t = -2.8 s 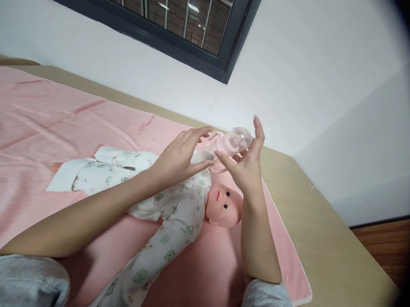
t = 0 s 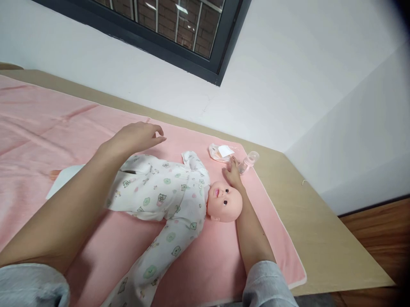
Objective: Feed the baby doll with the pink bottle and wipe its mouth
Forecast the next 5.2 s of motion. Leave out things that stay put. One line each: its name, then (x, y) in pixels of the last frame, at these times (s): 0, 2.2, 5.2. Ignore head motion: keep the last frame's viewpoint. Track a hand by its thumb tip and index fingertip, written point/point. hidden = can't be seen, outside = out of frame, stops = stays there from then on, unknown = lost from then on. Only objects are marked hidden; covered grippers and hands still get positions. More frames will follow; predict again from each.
baby doll in white pajamas: (169, 189) (169, 189) (184, 184)
right hand: (224, 169)/(229, 157) (236, 184)/(240, 174) (223, 222)/(228, 211)

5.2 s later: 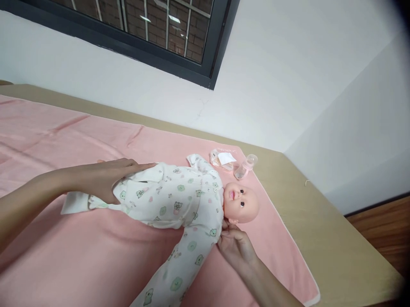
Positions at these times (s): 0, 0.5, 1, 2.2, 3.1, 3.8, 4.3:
pink baby bottle: (244, 168) (244, 168) (244, 168) (244, 168) (244, 168) (239, 153) (211, 158)
clear bottle cap: (251, 160) (251, 160) (251, 160) (251, 160) (251, 159) (256, 144) (224, 151)
right hand: (223, 237)/(227, 224) (222, 237)/(222, 213) (223, 238)/(223, 220) (258, 149)/(256, 142) (243, 167)/(256, 152) (240, 156)/(255, 131) (206, 167)/(218, 139)

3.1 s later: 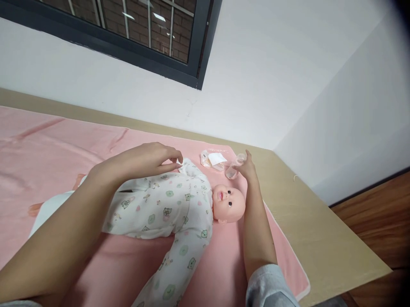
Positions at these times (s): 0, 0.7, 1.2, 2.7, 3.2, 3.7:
pink baby bottle: (234, 168) (227, 153) (198, 160) (131, 152) (130, 153) (129, 154)
clear bottle cap: (242, 159) (243, 144) (209, 152) (238, 173) stops
left hand: (177, 165)/(179, 166) (198, 167)/(204, 146) (201, 173)/(211, 147) (130, 159)/(130, 146) unknown
right hand: (234, 167)/(245, 151) (228, 156)/(243, 130) (192, 170)/(204, 140) (233, 174)/(243, 168) stops

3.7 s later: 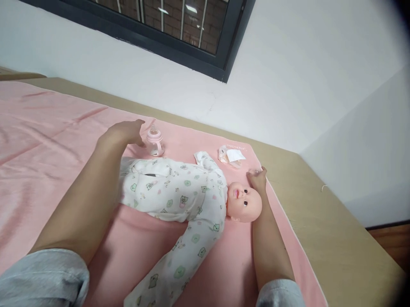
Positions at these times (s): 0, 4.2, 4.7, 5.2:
pink baby bottle: (154, 142) (154, 142) (156, 140) (175, 119)
left hand: (157, 143)/(147, 122) (161, 108)/(162, 114) (161, 147)/(158, 144) (183, 118)/(178, 109)
right hand: (249, 172)/(263, 166) (199, 173)/(206, 176) (197, 179)/(207, 178) (201, 176)/(207, 173)

